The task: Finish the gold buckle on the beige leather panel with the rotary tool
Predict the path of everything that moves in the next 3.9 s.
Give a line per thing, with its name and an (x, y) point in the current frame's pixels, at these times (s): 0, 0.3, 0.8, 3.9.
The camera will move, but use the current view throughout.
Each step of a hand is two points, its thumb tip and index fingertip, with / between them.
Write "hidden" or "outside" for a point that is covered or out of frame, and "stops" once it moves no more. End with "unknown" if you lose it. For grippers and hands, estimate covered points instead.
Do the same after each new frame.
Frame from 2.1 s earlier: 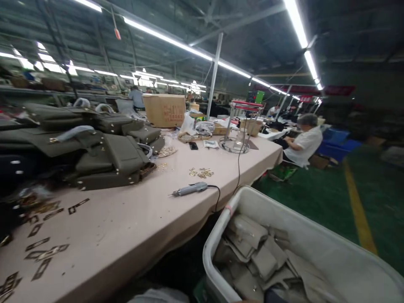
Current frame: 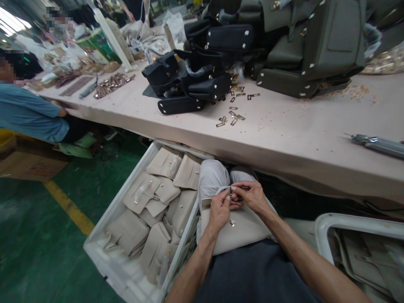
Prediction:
beige leather panel with gold buckle: (234, 226) (235, 226) (235, 225) (240, 209)

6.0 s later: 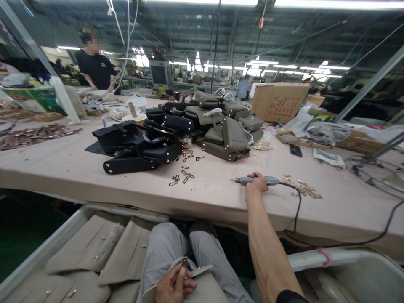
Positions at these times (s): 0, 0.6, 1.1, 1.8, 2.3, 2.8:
grey corded rotary tool: (257, 180) (257, 183) (218, 229) (206, 240) (199, 243) (199, 246)
beige leather panel with gold buckle: (193, 290) (189, 301) outside outside outside outside
left hand: (186, 266)/(188, 265) (187, 266)/(189, 267) (184, 267)/(188, 273) (184, 270)/(188, 276) (184, 273)/(188, 281) (183, 273)/(187, 275)
right hand: (255, 173)/(260, 177) (257, 175)/(262, 179) (206, 222)/(212, 220) (191, 235)/(195, 236) (182, 246)/(188, 249) (182, 250)/(188, 252)

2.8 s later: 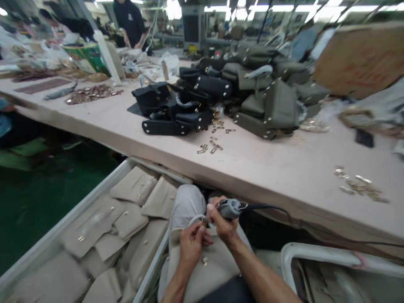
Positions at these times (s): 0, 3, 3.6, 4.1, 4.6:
grey corded rotary tool: (227, 208) (298, 160) (299, 159) (303, 163) (270, 187)
beige leather panel with gold buckle: (206, 263) hidden hidden (215, 238) (211, 257)
right hand: (211, 206)/(216, 210) (299, 152)/(303, 156) (303, 149)/(303, 155) (303, 153)/(306, 159) (267, 177)/(271, 180)

